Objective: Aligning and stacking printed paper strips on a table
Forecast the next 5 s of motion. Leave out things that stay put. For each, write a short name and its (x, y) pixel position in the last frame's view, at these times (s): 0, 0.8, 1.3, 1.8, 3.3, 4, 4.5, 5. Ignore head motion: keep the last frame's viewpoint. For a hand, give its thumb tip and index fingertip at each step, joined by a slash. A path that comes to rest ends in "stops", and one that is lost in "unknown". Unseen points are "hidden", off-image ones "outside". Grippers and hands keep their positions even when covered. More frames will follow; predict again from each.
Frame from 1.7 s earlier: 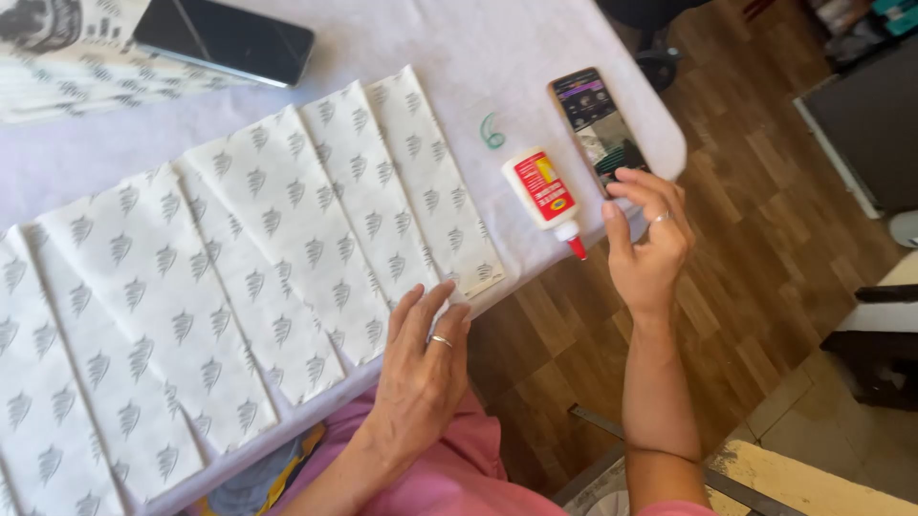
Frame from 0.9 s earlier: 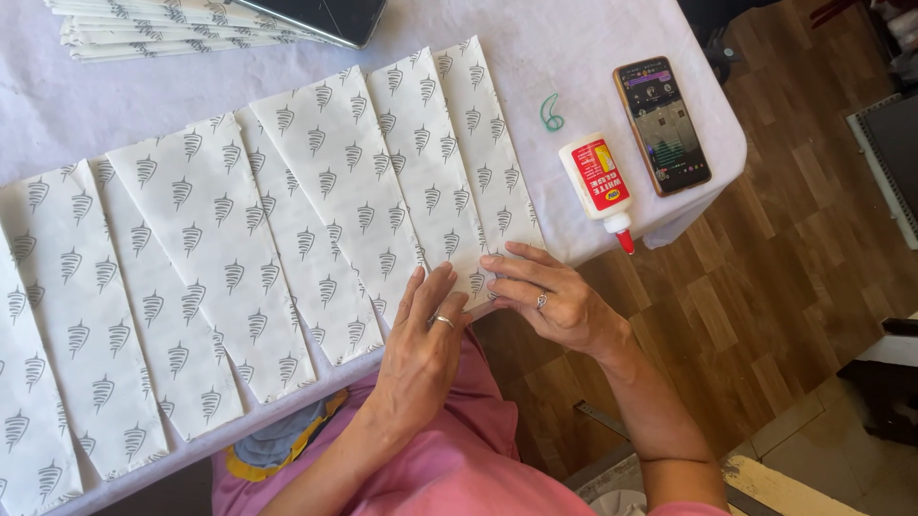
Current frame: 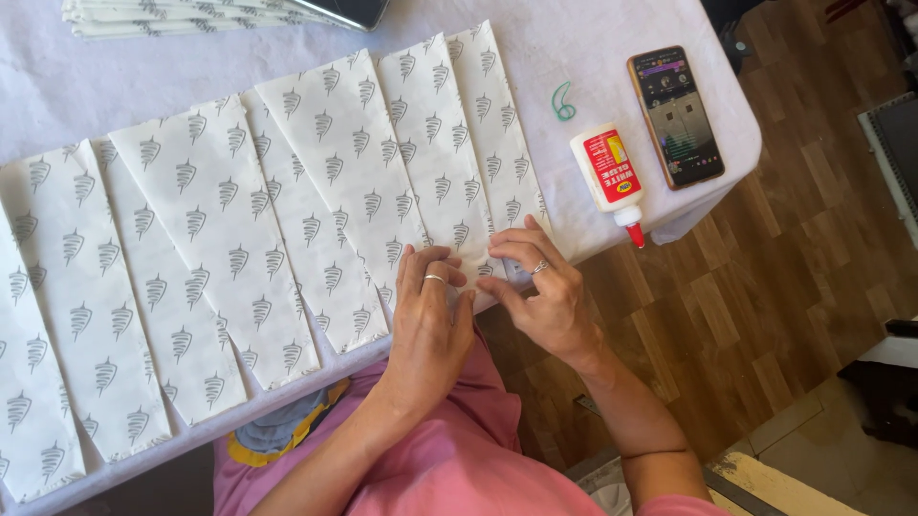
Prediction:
left hand: (468, 296)/(460, 290) (458, 299)/(468, 284) (396, 334)/(390, 313) (406, 333)/(402, 334) (403, 322)/(401, 313) (362, 351)/(361, 345) outside unknown
right hand: (475, 275)/(489, 254) (478, 275)/(477, 257) (426, 323)/(417, 306) (434, 316)/(430, 315) (423, 304)/(427, 296) (435, 299)/(423, 293) (459, 281)/(470, 286) (439, 294)/(466, 305)

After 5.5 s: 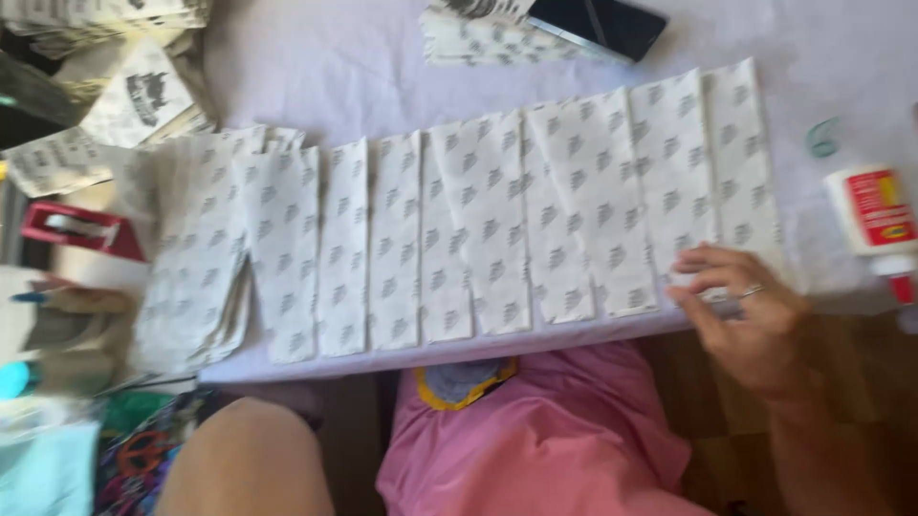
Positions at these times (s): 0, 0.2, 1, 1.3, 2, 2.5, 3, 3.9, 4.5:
left hand: (366, 342)/(323, 301) (527, 407)/(521, 379) (565, 326)/(562, 315) (561, 325)/(556, 325) (560, 318)/(556, 314) (574, 313)/(555, 307) (550, 314)/(557, 310) (486, 337)/(481, 337) (494, 327)/(485, 333)
right hand: (673, 280)/(693, 288) (667, 285)/(664, 281) (591, 326)/(583, 313) (592, 324)/(590, 320) (575, 308)/(589, 297) (579, 305)/(585, 298) (579, 304)/(584, 294) (521, 335)/(518, 330) (510, 323)/(519, 321)

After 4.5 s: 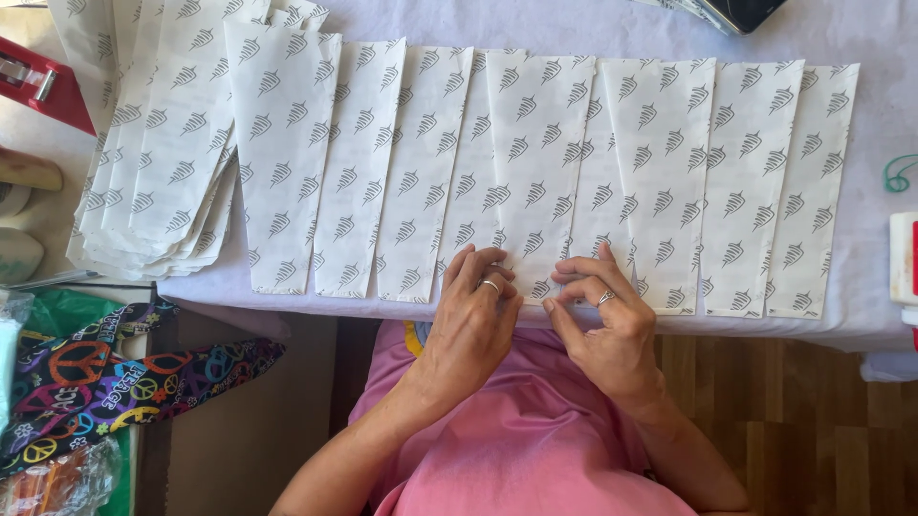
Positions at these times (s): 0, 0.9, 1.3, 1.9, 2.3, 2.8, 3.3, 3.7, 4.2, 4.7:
left hand: (521, 296)/(510, 300) (496, 320)/(518, 299) (452, 307)/(451, 288) (429, 310)/(443, 305) (445, 306)/(453, 303) (464, 287)/(448, 279) (465, 278)/(449, 272) (459, 279)/(446, 276) (473, 282)/(448, 274) (404, 311)/(406, 303)
right hand: (542, 296)/(555, 296) (538, 296)/(537, 279) (479, 308)/(478, 292) (482, 303)/(479, 300) (517, 298)/(497, 297) (491, 286)/(495, 269) (506, 280)/(492, 276) (476, 288)/(489, 275) (492, 285)/(484, 274) (493, 293)/(480, 271)

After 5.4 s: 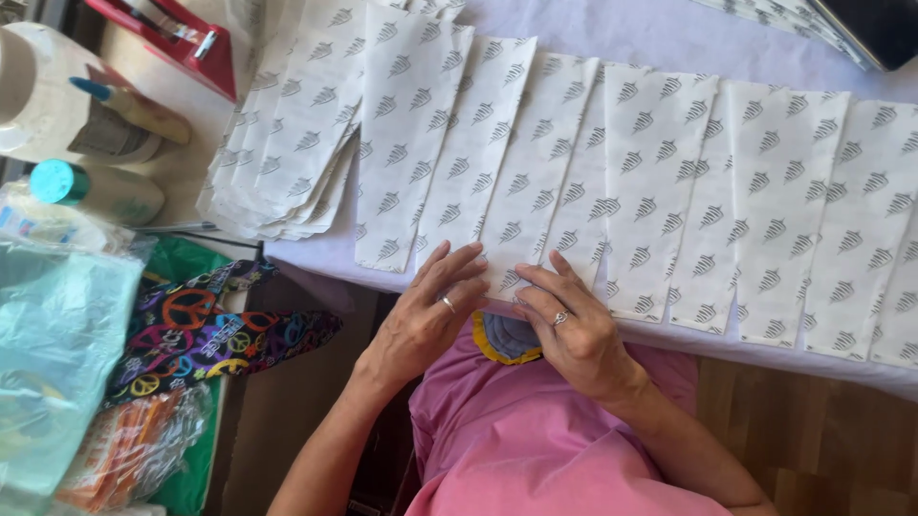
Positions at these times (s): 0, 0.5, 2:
left hand: (478, 299)/(487, 284) (494, 290)/(491, 291) (487, 281)/(482, 271)
right hand: (513, 303)/(513, 294) (567, 298)/(552, 301) (527, 282)/(520, 277)

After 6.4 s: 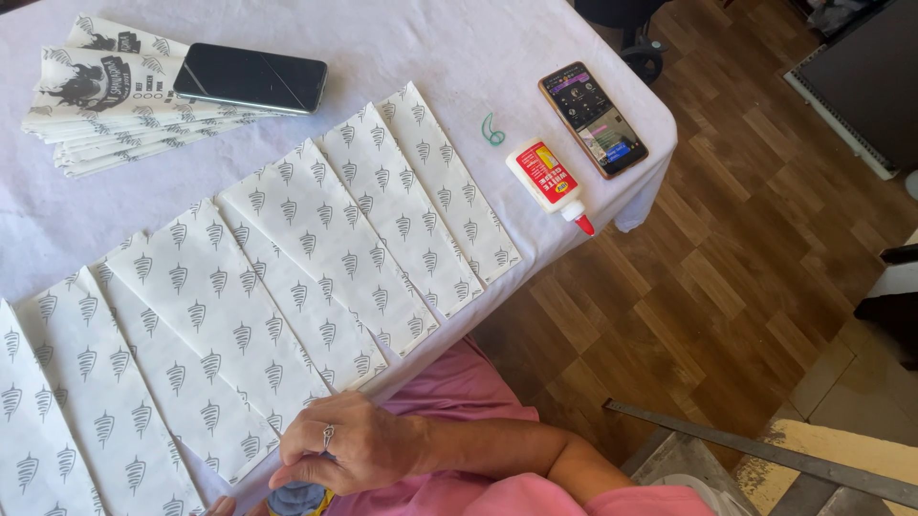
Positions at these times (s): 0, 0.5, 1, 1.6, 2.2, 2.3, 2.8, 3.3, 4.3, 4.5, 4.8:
white printed paper strip: (36, 423) (36, 423) (36, 423) (35, 442) (48, 440) (50, 436) (57, 433) (49, 441) (35, 446) stops
right hand: (273, 480)/(293, 459) (280, 506)/(303, 485) outside outside outside outside outside outside outside outside outside

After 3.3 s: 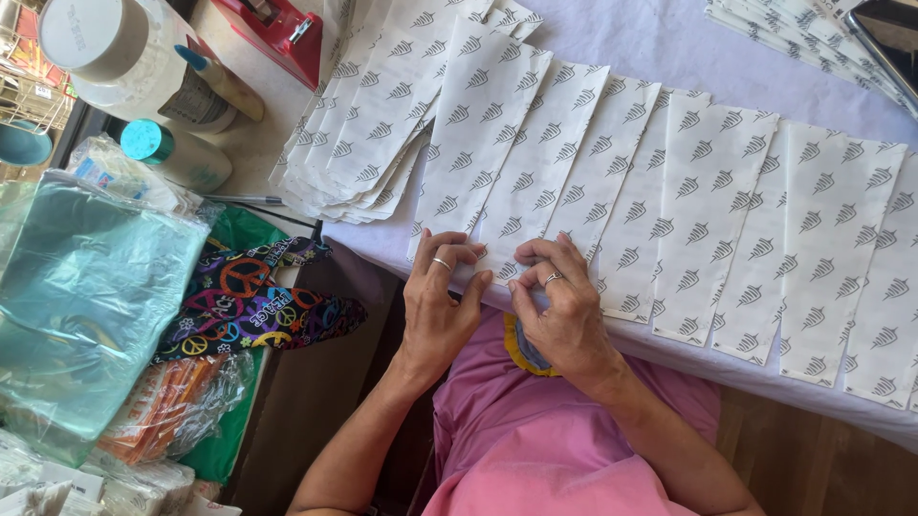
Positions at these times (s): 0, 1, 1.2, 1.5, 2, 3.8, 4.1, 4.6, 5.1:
left hand: (492, 271)/(477, 267) (429, 273)/(424, 254) (422, 267)/(421, 250) (420, 266)/(420, 260) (426, 253)/(416, 258) unknown
right hand: (510, 278)/(523, 288) (500, 275)/(497, 263) (445, 281)/(448, 267) (449, 276)/(453, 268) (451, 263)/(463, 269) (598, 310)/(614, 307) (860, 381)/(816, 385) outside outside

